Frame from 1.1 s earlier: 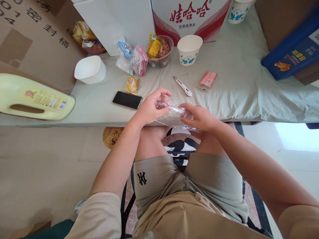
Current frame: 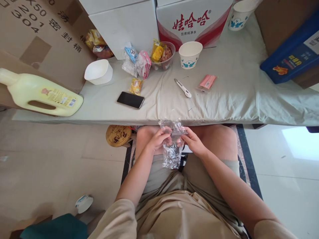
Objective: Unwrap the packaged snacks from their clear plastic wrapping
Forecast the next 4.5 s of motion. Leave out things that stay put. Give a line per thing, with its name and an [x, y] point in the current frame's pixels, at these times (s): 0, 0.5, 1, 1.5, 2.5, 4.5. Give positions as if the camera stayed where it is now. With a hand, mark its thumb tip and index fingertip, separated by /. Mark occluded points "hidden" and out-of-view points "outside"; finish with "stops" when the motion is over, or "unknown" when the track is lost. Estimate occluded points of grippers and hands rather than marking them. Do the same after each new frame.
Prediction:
clear plastic wrapper: [172, 141] [174, 139] [175, 136] [174, 139] [177, 129] [135, 64]
left hand: [172, 133]/[172, 131] [172, 133]/[171, 133] [173, 135]/[173, 133] [172, 138]/[169, 136] [170, 132]/[169, 130] [174, 101]/[168, 107]
right hand: [179, 134]/[178, 131] [177, 132]/[180, 129] [175, 135]/[176, 130] [175, 140]/[175, 139] [181, 132]/[184, 133] unknown

